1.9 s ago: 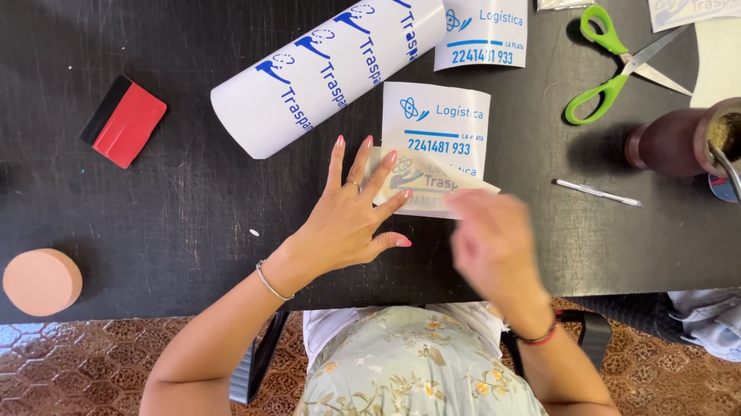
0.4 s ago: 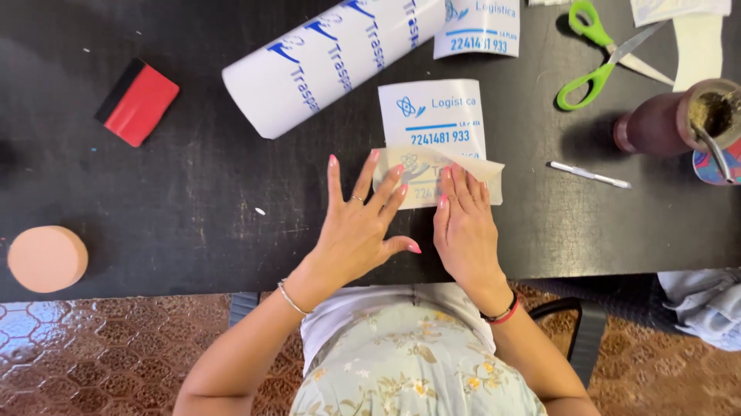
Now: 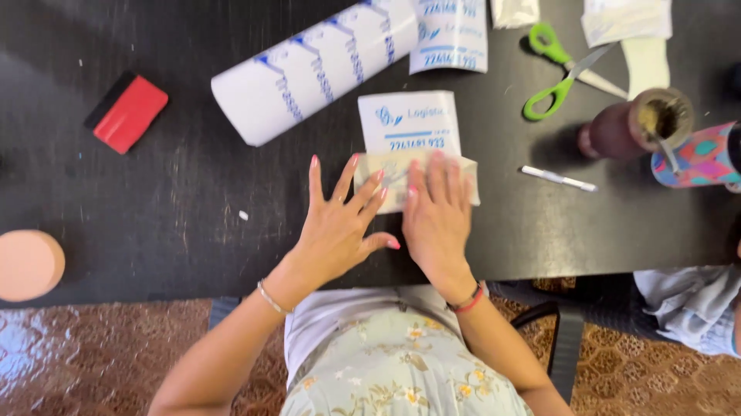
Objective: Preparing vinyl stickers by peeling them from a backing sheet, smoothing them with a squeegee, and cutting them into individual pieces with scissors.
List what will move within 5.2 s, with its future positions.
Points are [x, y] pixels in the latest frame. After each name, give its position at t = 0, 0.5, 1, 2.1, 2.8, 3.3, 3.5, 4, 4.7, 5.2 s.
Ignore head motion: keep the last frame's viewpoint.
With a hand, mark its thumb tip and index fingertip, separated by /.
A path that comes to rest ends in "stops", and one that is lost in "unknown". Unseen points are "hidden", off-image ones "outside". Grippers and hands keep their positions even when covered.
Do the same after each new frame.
left hand: [403, 247]/[382, 191] [414, 240]/[393, 185] [429, 239]/[403, 179] [412, 246]/[397, 197] [412, 245]/[389, 193] [417, 241]/[391, 191] [408, 237]/[382, 199] [409, 242]/[379, 202] [405, 252]/[384, 197] [406, 258]/[384, 199]
right hand: [411, 191]/[415, 162] [409, 187]/[404, 163] [426, 188]/[422, 162] [449, 197]/[451, 169] [458, 213]/[456, 187] [418, 216]/[425, 187] [383, 199]/[384, 169] [375, 184]/[376, 158] [458, 184]/[459, 160] [448, 215]/[443, 200]

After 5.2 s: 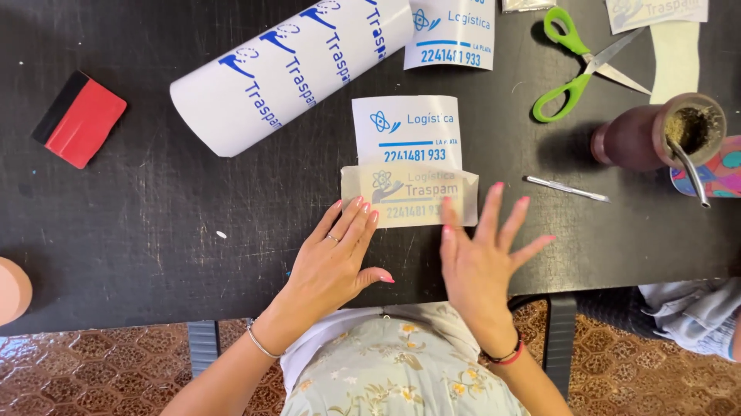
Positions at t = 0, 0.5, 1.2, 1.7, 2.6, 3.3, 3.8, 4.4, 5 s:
left hand: [398, 280]/[375, 214] [457, 289]/[450, 213] [402, 282]/[389, 207] [417, 269]/[407, 205] [388, 276]/[375, 210] [410, 274]/[384, 203] [466, 250]/[455, 172] [384, 260]/[360, 190] [392, 272]/[377, 208]
right hand: [445, 231]/[440, 210] [453, 231]/[455, 201] [464, 237]/[460, 204] [447, 196]/[441, 162] [426, 195]/[416, 165] [446, 200]/[444, 168] [461, 214]/[466, 178] [464, 217]/[464, 184] [456, 233]/[449, 205]

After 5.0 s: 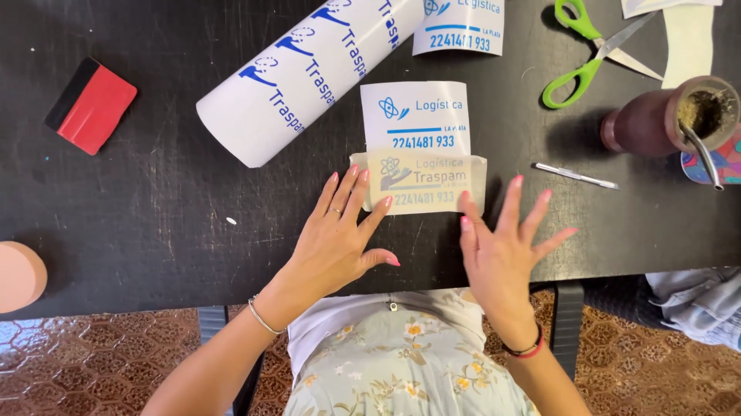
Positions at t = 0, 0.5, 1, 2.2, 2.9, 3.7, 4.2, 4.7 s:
green-handled scissors: [602, 50] [602, 50] [602, 50] [607, 75] [568, 100] [571, 135] [417, 217] [477, 190]
white Logística sticker sheet: [416, 118] [418, 118] [441, 105] outside [407, 31] [385, 111] [478, 98] [387, 14]
translucent transfer tape with Traspam decal: [419, 183] [423, 183] [437, 182] [347, 79] [339, 114] [324, 136] [410, 147] [333, 96]
left hand: [402, 261]/[388, 197] [378, 169]/[363, 164] [382, 161]/[347, 118] [370, 94]/[356, 63] [362, 127]/[354, 89] [340, 145]/[369, 97] [406, 143]/[420, 99] [336, 97]/[330, 49]
right hand: [466, 222]/[459, 195] [463, 157]/[485, 152] [487, 147]/[502, 145] [546, 109]/[544, 129] [522, 125]/[561, 126] [537, 184]/[545, 179] [433, 204]/[443, 177] [462, 232]/[486, 210]

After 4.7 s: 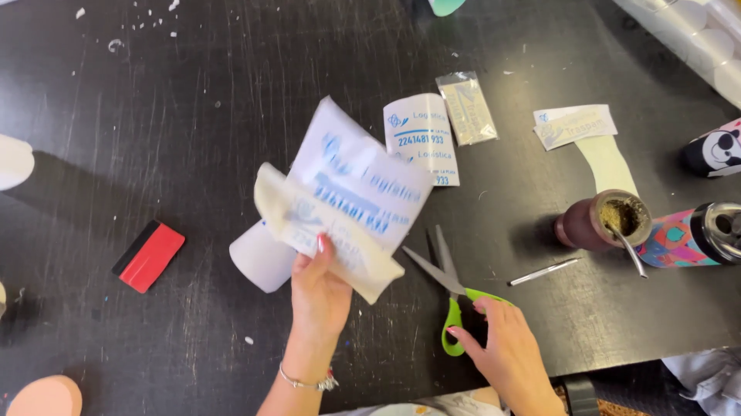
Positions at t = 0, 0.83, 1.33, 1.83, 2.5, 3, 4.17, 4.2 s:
green-handled scissors: [457, 292] [482, 282] [482, 282] [482, 282] [482, 282] [482, 282] [478, 296] [478, 296]
rolled white Traspam vinyl sheet: [264, 254] [264, 254] [264, 254] [264, 254] [264, 254] [264, 254] [216, 171] [217, 171]
white Logística sticker sheet: [361, 176] [392, 179] [377, 178] [384, 180] [389, 180] [360, 177] [331, 115] [337, 117]
translucent transfer tape with Traspam decal: [326, 233] [347, 237] [332, 235] [341, 240] [344, 240] [324, 238] [285, 166] [287, 164]
left hand: [327, 236]/[323, 200] [343, 236]/[352, 221] [335, 243]/[327, 216] [344, 242]/[334, 212] [346, 236]/[337, 213] [329, 242]/[316, 208] [286, 169]/[288, 147] [290, 170]/[293, 147]

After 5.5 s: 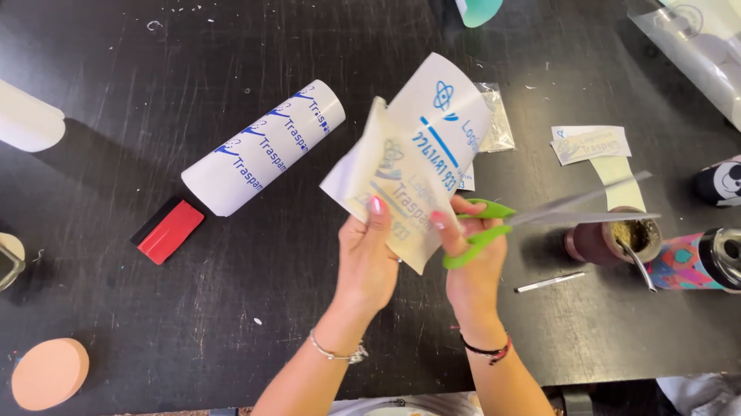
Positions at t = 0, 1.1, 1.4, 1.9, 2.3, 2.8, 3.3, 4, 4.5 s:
green-handled scissors: [512, 222] [440, 253] [434, 257] [435, 264] [431, 267] [433, 272] [445, 259] [456, 264] [458, 267]
white Logística sticker sheet: [442, 119] [455, 115] [465, 126] [472, 131] [476, 130] [481, 130] [499, 155] [514, 164] [520, 164]
translucent transfer tape with Traspam decal: [394, 188] [389, 145] [394, 148] [398, 150] [400, 148] [404, 147] [422, 175] [434, 194] [431, 199]
left hand: [376, 189]/[404, 176] [412, 184]/[413, 163] [413, 188]/[414, 164] [416, 191]/[420, 169] [416, 190]/[424, 171] [421, 191]/[428, 174] [433, 217]/[439, 198] [441, 236]/[447, 228] [440, 244]/[445, 242]
right hand: [432, 209]/[467, 210] [434, 274]/[429, 307] [420, 288]/[429, 311] [416, 291]/[429, 320] [410, 292]/[428, 324] [408, 292]/[433, 325] [417, 283]/[433, 316] [425, 279]/[437, 311] [426, 281]/[441, 310]

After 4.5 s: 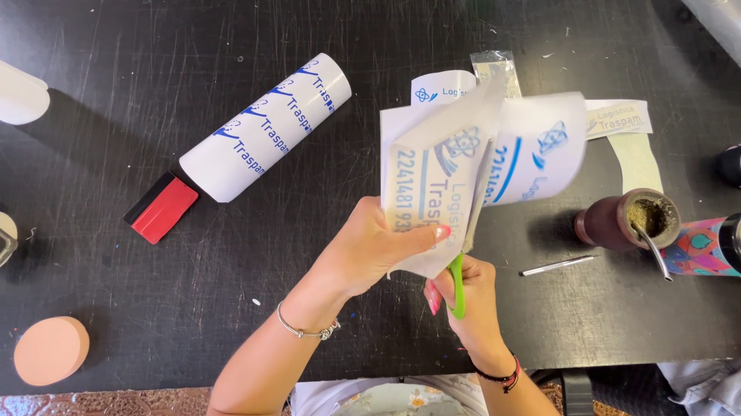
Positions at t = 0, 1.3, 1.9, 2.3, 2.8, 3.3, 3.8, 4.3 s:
green-handled scissors: [461, 254] [395, 228] [416, 221] [409, 253] [496, 205] [492, 216] [497, 199] [398, 298]
white Logística sticker sheet: [535, 147] [414, 218] stops
translucent transfer tape with Traspam decal: [434, 183] [354, 218] [317, 194] [304, 188] [397, 256] [382, 203] [375, 222] [317, 186]
thin strip of tape offcut: hidden hidden [365, 201] [355, 163] stops
left hand: [443, 230]/[448, 228] [378, 243]/[375, 227] [351, 222]/[348, 196] [338, 220]/[342, 182] [393, 292]/[390, 275] [408, 285]/[407, 230] [425, 240]/[412, 254] [369, 184]/[351, 149]
right hand: [428, 266]/[442, 296] [379, 235]/[391, 262] [457, 223]/[438, 276] [453, 257]/[438, 317] [438, 238]/[442, 219] [438, 209]/[428, 191] [454, 200]/[425, 201] [377, 330]/[394, 357]

